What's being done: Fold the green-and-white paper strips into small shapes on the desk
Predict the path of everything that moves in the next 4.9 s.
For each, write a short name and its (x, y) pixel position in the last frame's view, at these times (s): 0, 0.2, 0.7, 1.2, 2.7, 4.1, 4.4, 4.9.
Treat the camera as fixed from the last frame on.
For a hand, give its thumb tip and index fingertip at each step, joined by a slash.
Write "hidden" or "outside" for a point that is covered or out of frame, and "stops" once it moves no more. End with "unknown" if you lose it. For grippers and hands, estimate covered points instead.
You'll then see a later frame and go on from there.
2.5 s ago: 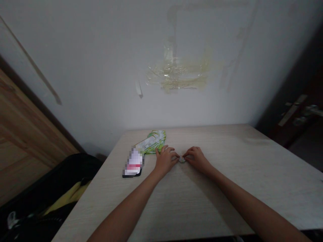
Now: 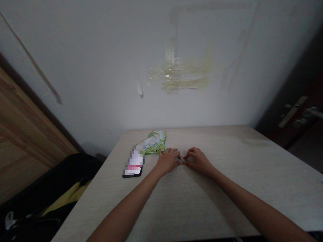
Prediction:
small folded green-and-white paper strip: (182, 161) (182, 161) (181, 161) (182, 161) (184, 159) (184, 158) (184, 156) (185, 154)
left hand: (181, 163)/(180, 159) (181, 163)/(180, 159) (182, 162)/(180, 160) (180, 161)/(179, 160) (181, 158)/(181, 158) (181, 155)/(181, 154) (180, 153)/(180, 153) (178, 153)/(178, 154)
right hand: (185, 162)/(185, 158) (185, 162)/(184, 160) (186, 164)/(183, 163) (185, 163)/(182, 163) (187, 158)/(185, 154) (187, 155)/(186, 155) (189, 153)/(187, 153) (191, 151)/(189, 151)

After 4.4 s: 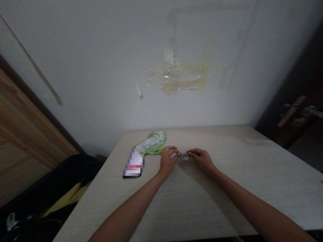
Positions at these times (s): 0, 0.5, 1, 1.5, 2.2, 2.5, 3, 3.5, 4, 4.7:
left hand: (180, 153)/(180, 153) (177, 153)/(178, 154) (177, 157)/(177, 157) (178, 155)/(179, 151) (180, 159)/(179, 157) (180, 158)/(178, 157) (181, 158)/(180, 155) (183, 158)/(180, 156) (183, 159)/(183, 156) (185, 162)/(184, 159)

